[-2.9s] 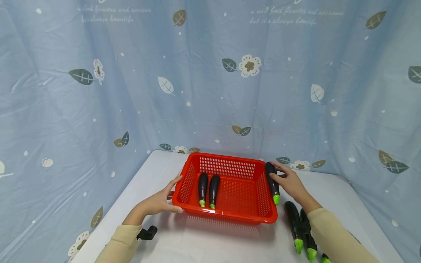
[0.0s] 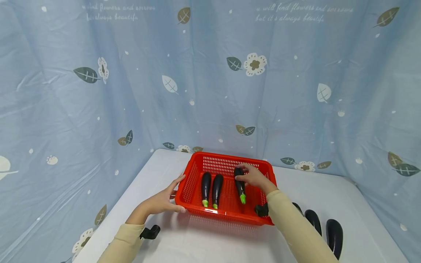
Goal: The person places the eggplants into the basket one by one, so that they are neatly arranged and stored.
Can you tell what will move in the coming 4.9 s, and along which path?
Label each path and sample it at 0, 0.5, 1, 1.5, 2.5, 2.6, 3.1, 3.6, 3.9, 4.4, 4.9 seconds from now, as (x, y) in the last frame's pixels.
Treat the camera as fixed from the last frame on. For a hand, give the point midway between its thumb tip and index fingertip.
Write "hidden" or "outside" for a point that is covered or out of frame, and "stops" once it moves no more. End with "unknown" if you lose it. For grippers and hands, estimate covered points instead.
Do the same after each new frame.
dark purple eggplant with green stem: (240, 185) (235, 189) (231, 193) (226, 193) stops
right hand: (235, 174) (230, 180) (225, 184) (223, 185) (231, 180) (232, 180) (237, 179) (240, 178) (244, 178) (251, 175) (258, 173)

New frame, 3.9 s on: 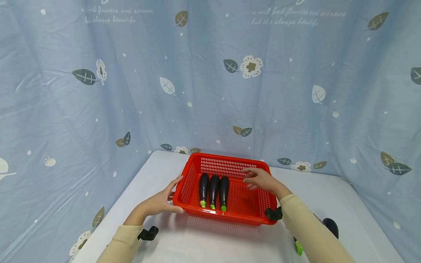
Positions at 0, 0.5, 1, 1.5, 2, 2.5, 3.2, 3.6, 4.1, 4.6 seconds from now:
right hand: (241, 178) (248, 175) (255, 173) (264, 174) (271, 177) (279, 179) (290, 183) (295, 186) (305, 190) (315, 195)

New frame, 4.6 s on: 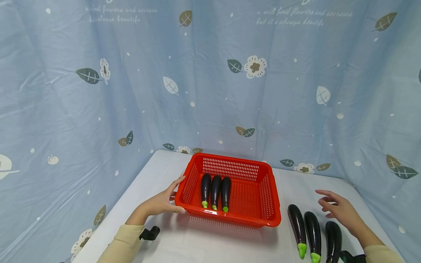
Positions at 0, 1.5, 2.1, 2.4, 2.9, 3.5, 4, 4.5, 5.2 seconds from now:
dark purple eggplant with green stem: (334, 243) (334, 243) (332, 243) (331, 243) (330, 241) (330, 240) (330, 238) (327, 234) (321, 228)
right hand: (318, 197) (332, 222) (329, 226) (328, 226) (327, 225) (327, 223) (327, 219) (325, 214) (320, 208)

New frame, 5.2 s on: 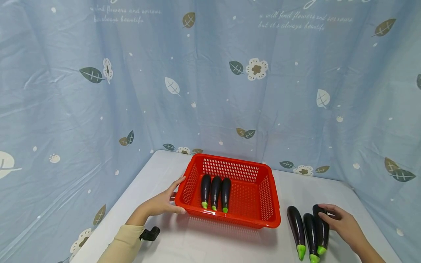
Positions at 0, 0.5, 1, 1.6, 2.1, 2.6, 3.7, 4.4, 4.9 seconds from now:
dark purple eggplant with green stem: (322, 229) (316, 223) (311, 216) (304, 209) (298, 204) (291, 199) (277, 192) (267, 188) (260, 186)
right hand: (319, 210) (314, 204) (309, 199) (300, 193) (295, 189) (289, 183) (274, 176) (263, 172) (256, 171)

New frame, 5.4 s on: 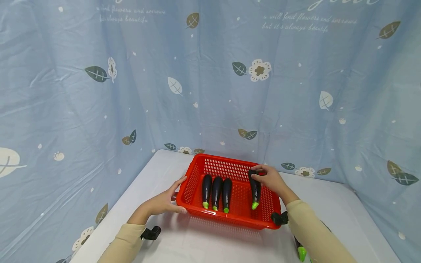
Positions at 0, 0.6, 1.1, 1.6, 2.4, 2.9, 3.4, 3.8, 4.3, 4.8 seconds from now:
dark purple eggplant with green stem: (255, 188) (246, 191) (242, 194) (238, 196) stops
right hand: (251, 174) (241, 178) (237, 184) (234, 185) (237, 184) (241, 181) (246, 176) (253, 174) (262, 174) (271, 177)

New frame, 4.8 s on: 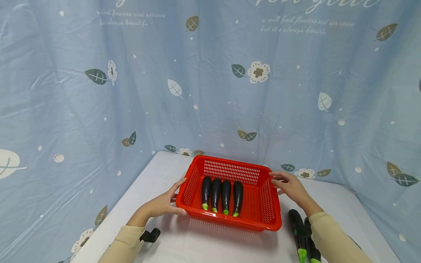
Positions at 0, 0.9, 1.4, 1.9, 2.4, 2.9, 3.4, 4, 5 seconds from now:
dark purple eggplant with green stem: (313, 244) (313, 244) (313, 244) (313, 244) (313, 244) (313, 244) (309, 237) (312, 236) (312, 231)
right hand: (270, 179) (286, 187) (296, 194) (304, 200) (311, 208) (310, 219) (307, 225) (308, 220) (308, 216)

